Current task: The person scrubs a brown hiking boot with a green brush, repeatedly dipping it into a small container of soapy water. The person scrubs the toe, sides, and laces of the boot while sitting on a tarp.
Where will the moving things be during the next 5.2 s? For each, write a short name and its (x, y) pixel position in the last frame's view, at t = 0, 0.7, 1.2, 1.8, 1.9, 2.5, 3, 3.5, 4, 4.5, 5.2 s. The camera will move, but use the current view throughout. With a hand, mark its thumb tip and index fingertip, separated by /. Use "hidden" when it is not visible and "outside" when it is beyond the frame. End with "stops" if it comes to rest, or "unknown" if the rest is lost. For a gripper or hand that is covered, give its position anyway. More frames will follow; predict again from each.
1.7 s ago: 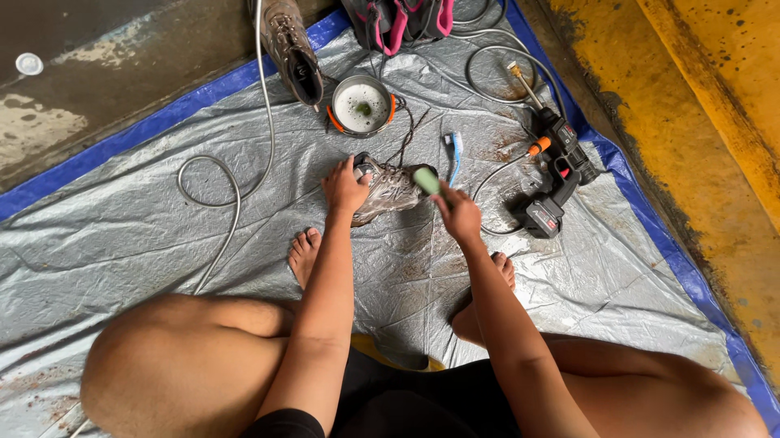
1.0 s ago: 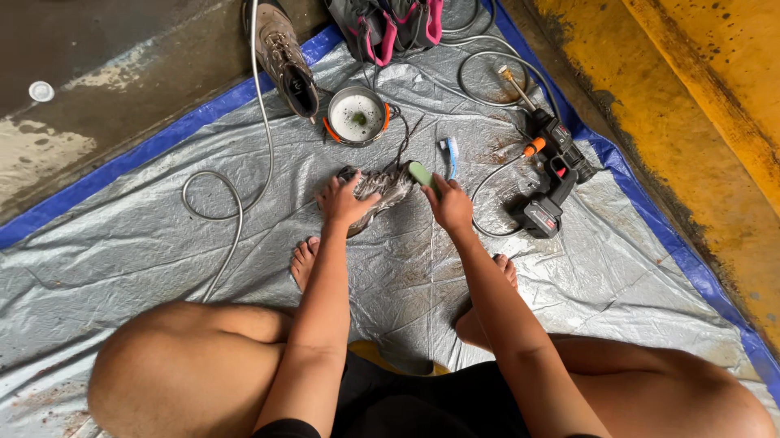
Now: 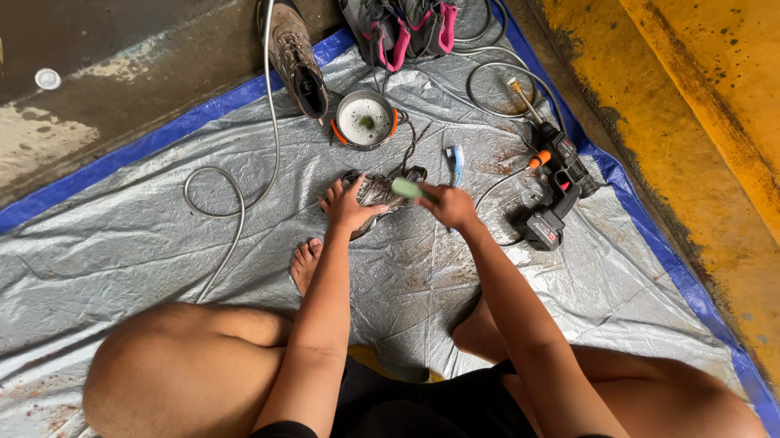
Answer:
brown hiking boot: (380, 195) (377, 191) (392, 201) (389, 225) (389, 224) (385, 219) (373, 219) (379, 221) (402, 214) (402, 210) (410, 215)
green scrub brush: (414, 191) (387, 135) (388, 123) (419, 195) (414, 199) (426, 195) (415, 182) (425, 186) (432, 160) (425, 172) (438, 169)
left hand: (390, 208)/(363, 174) (387, 203)/(362, 174) (394, 219)/(385, 179) (390, 218)/(385, 195) (390, 218)/(384, 196) (378, 212)/(376, 196) (402, 203)/(383, 186) (408, 217)/(389, 174) (413, 189)/(411, 158) (406, 184)/(406, 154) (418, 186)/(422, 160)
right hand: (414, 200)/(415, 186) (388, 145)/(395, 133) (392, 136)/(397, 126) (426, 207)/(425, 191) (420, 211)/(420, 196) (426, 207)/(429, 190) (417, 194)/(419, 180) (407, 201)/(420, 196) (431, 175)/(429, 169) (423, 183)/(428, 166) (431, 181)/(440, 162)

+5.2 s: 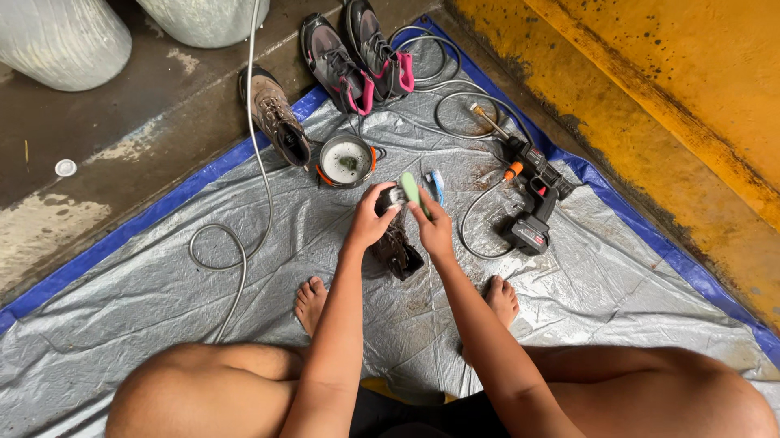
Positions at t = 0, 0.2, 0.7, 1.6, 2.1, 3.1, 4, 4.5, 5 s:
green scrub brush: (412, 192) (404, 201) (406, 205) (414, 198) (395, 223) (392, 234) (401, 204) (394, 216) (410, 203)
left hand: (397, 210)/(396, 186) (396, 209)/(393, 184) (387, 193)/(390, 182) (372, 189)/(385, 183) (368, 190)/(382, 182) (366, 188)/(379, 182) (377, 190)/(387, 183) (381, 188)/(391, 182) (396, 203)/(410, 190)
right hand: (407, 203)/(413, 186) (407, 210)/(409, 191) (404, 216)/(410, 196) (415, 199)/(421, 199) (398, 223)/(410, 218) (394, 233)/(407, 225) (402, 203)/(422, 195) (392, 218)/(412, 208) (414, 202)/(428, 201)

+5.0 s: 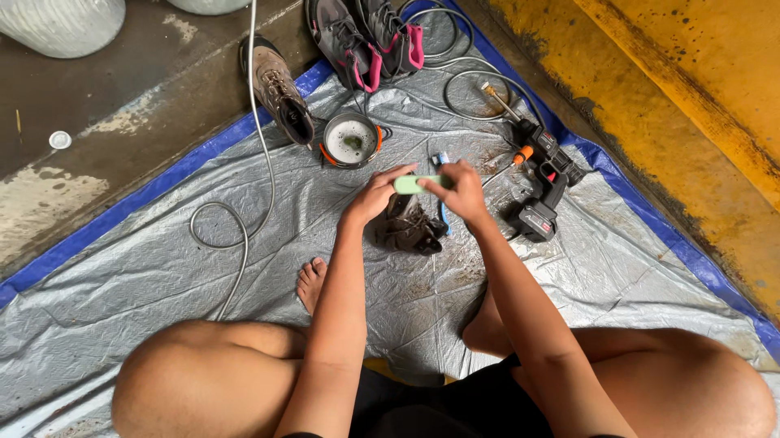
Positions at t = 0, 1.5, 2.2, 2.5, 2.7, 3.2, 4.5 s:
green scrub brush: (417, 184) (404, 205) (396, 210) (396, 220) (411, 184) (400, 199) (406, 185)
left hand: (403, 184)/(418, 171) (395, 177)/(401, 167) (398, 174)/(404, 165) (397, 177)/(405, 166) (396, 177)/(404, 166) (388, 176)/(398, 165) (383, 183)/(400, 170)
right hand: (422, 183)/(436, 182) (401, 204)/(422, 189) (394, 206)/(409, 190) (391, 217)/(407, 202) (406, 182)/(433, 170) (400, 199)/(425, 187) (406, 180)/(430, 181)

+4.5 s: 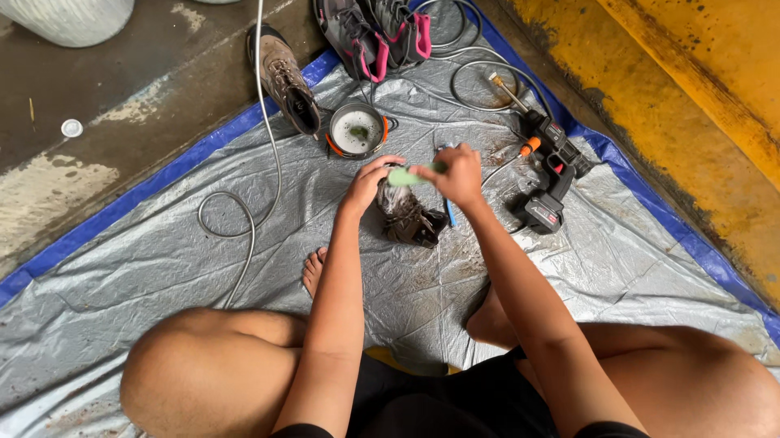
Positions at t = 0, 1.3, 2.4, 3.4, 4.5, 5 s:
green scrub brush: (411, 175) (399, 184) (407, 200) (405, 201) (402, 212) (409, 202)
left hand: (389, 173)/(405, 160) (384, 170)/(397, 156) (394, 169)/(406, 156) (398, 169)/(404, 151) (410, 168)/(406, 149) (411, 167)/(399, 147)
right hand: (411, 171)/(435, 171) (402, 183)/(416, 190) (407, 200)/(429, 185) (407, 203)/(429, 191) (404, 209)/(424, 199) (416, 198)/(433, 190)

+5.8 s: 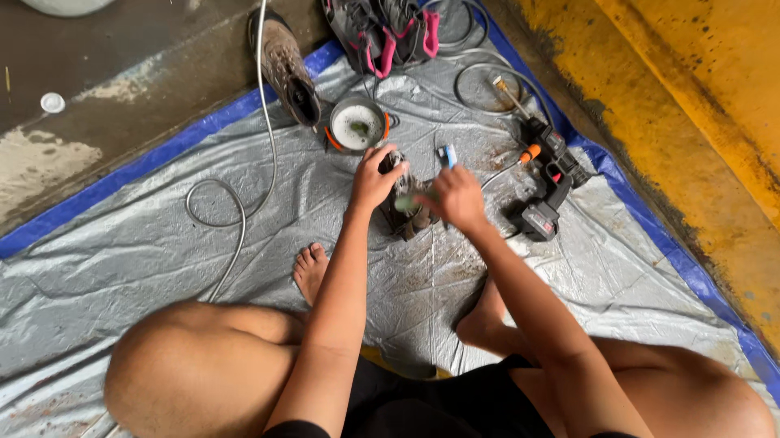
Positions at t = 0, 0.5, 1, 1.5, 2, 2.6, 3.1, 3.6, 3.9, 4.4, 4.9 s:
green scrub brush: (412, 200) (412, 209) (447, 183) (421, 186) (435, 167) (417, 158) (420, 172) (423, 187) (433, 183) (410, 161) (368, 130)
left hand: (409, 166)/(396, 147) (403, 168)/(396, 147) (397, 168)/(390, 145) (398, 170)/(394, 146) (398, 174)/(395, 151) (396, 178)/(393, 155) (398, 180)/(395, 158) (410, 214)/(381, 175) (402, 212)/(381, 170) (386, 229)/(378, 206) (380, 206)/(373, 193)
right hand: (419, 199)/(438, 191) (418, 207)/(439, 199) (448, 187)/(466, 194) (415, 208)/(423, 207) (423, 195)/(426, 204) (427, 185)/(429, 176) (424, 194)/(432, 190) (417, 214)/(431, 206) (406, 213)/(427, 208) (396, 171)/(418, 183) (371, 142)/(380, 129)

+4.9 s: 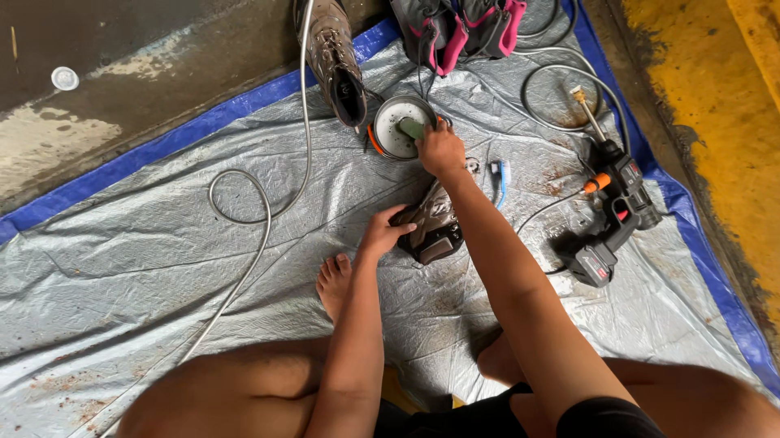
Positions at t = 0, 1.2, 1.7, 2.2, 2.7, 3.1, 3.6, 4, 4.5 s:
brown hiking boot: (434, 217) (439, 216) (440, 211) (442, 209) (441, 206) (437, 198) (433, 202) stops
green scrub brush: (414, 129) (451, 230) (465, 223) (459, 244) (465, 243) (468, 219) (458, 199) (462, 169) (441, 180)
left hand: (417, 222)/(410, 203) (409, 233)/(405, 211) (402, 221)/(400, 206) (405, 221)/(402, 206) (405, 218)/(401, 203) (397, 208)/(399, 191) (396, 209)/(399, 194) stops
right hand: (416, 144)/(427, 130) (454, 241)/(460, 224) (463, 237)/(471, 218) (460, 257)/(461, 240) (467, 261)/(471, 240) (464, 238)/(472, 217) (464, 211)/(463, 193) (465, 184)/(469, 165) (446, 194)/(443, 180)

